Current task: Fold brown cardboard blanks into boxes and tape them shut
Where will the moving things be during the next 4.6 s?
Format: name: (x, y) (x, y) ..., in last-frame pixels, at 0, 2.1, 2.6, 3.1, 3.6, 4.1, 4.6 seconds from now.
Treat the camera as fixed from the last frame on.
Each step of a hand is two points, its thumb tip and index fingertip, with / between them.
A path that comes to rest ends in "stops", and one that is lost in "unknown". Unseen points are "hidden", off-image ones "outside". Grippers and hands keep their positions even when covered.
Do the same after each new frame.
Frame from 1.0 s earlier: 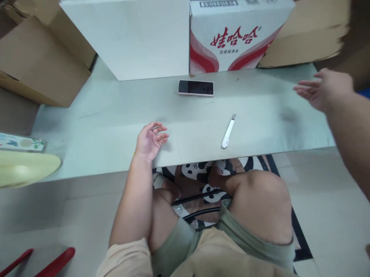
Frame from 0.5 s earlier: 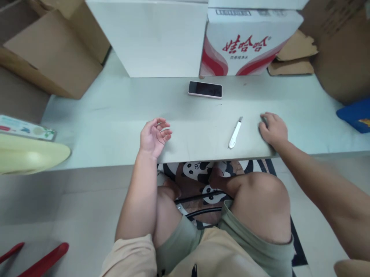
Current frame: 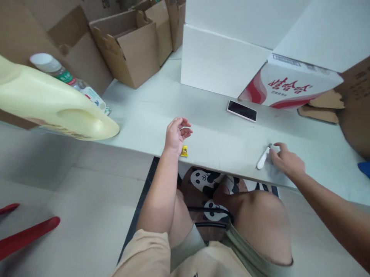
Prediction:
white utility knife: (264, 157) (278, 149) (277, 154) (279, 148) (284, 161) (283, 163) (277, 166)
small brown cardboard box with one tape strip: (127, 48) (228, 146) (209, 138) (201, 138) (208, 146) stops
left hand: (182, 118)/(185, 121) (204, 107)/(202, 105) (218, 111)/(212, 114) (233, 118)/(219, 116) (227, 123)/(213, 118) (226, 128)/(215, 113) (230, 127)/(223, 122)
right hand: (270, 148)/(273, 146) (264, 147)/(254, 135) (261, 147)/(269, 132) (273, 143)/(269, 139) (270, 153)/(281, 142) (271, 161)/(267, 146) (265, 158)/(256, 153)

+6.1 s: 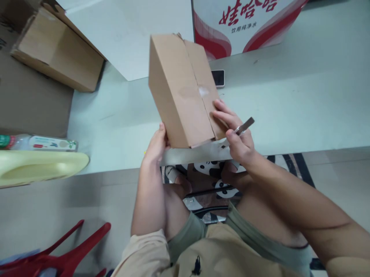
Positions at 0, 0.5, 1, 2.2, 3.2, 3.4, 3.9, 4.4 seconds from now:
white utility knife: (238, 132) (236, 129) (245, 121) (230, 162) (233, 167) (235, 168) (236, 169) (232, 165)
small brown cardboard box with one tape strip: (185, 92) (190, 108) (176, 135) (190, 138) stops
left hand: (161, 121)/(172, 134) (166, 126)/(160, 120) (148, 135)/(155, 119) (174, 143)/(182, 121) (176, 143)/(183, 121) (175, 144)/(182, 123) (179, 136)/(182, 119) (176, 141)/(182, 121)
right hand: (226, 134)/(210, 113) (223, 129)/(207, 123) (234, 112)/(224, 120) (206, 152)/(196, 141) (213, 155)/(198, 150) (215, 157)/(199, 151) (213, 157)/(200, 151) (209, 152)/(197, 148)

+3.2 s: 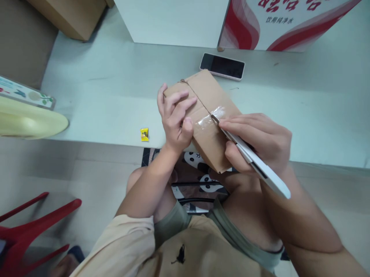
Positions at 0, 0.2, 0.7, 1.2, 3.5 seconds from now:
small brown cardboard box with one tape strip: (205, 119) (204, 119) (206, 118) (206, 118) (208, 98)
left hand: (191, 120)/(197, 101) (189, 121)/(198, 102) (193, 114)/(195, 100) (191, 118)/(197, 100) (153, 94)/(153, 97)
right hand: (228, 143)/(214, 133) (229, 145)/(216, 135) (229, 144)/(217, 135) (224, 139)/(212, 132) (223, 132)/(234, 123)

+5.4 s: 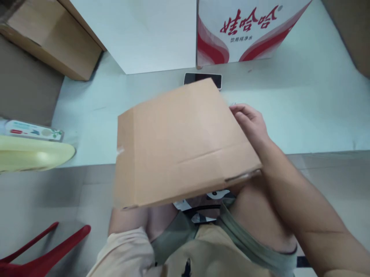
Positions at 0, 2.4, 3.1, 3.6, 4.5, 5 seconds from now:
small brown cardboard box with one tape strip: (185, 144) outside (296, 16) hidden hidden hidden
right hand: (231, 114)/(228, 113) (326, 64)/(318, 64) (262, 112)/(261, 106) (255, 116)/(256, 107) (261, 112)/(264, 104) (263, 115)/(261, 107)

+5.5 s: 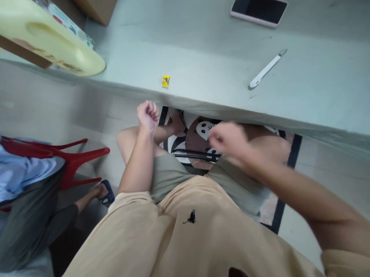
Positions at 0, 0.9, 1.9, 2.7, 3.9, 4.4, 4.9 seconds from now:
open brown cardboard box with notched flaps: (95, 9) (95, 9) (95, 9) (95, 9) outside outside hidden
left hand: (148, 95)/(147, 115) (152, 114)/(152, 131) (153, 112)/(151, 129) (167, 31)/(164, 58) (113, 32)/(128, 56) (152, 22)/(147, 50) (156, 34)/(148, 53)
right hand: (211, 137)/(210, 140) (185, 180)/(188, 183) (179, 160)/(185, 162) (201, 120)/(207, 134) outside outside unknown

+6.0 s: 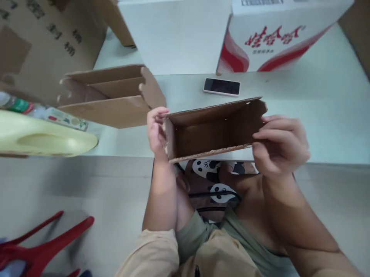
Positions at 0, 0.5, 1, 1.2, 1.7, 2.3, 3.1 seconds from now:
narrow brown cardboard box with taped seam: (214, 129) outside (326, 120) (299, 111) (248, 99) (236, 82) (247, 95)
left hand: (151, 119)/(167, 116) (204, 117)/(193, 111) (193, 117)/(191, 123) (203, 127)/(196, 124) (183, 122)/(182, 123) (186, 116)/(188, 117) (207, 131)/(205, 122)
right hand: (254, 139)/(250, 135) (273, 127)/(264, 116) (266, 118)/(270, 101) (264, 118)/(252, 112) (275, 120)/(275, 105) (242, 134)/(239, 110) (273, 127)/(256, 130)

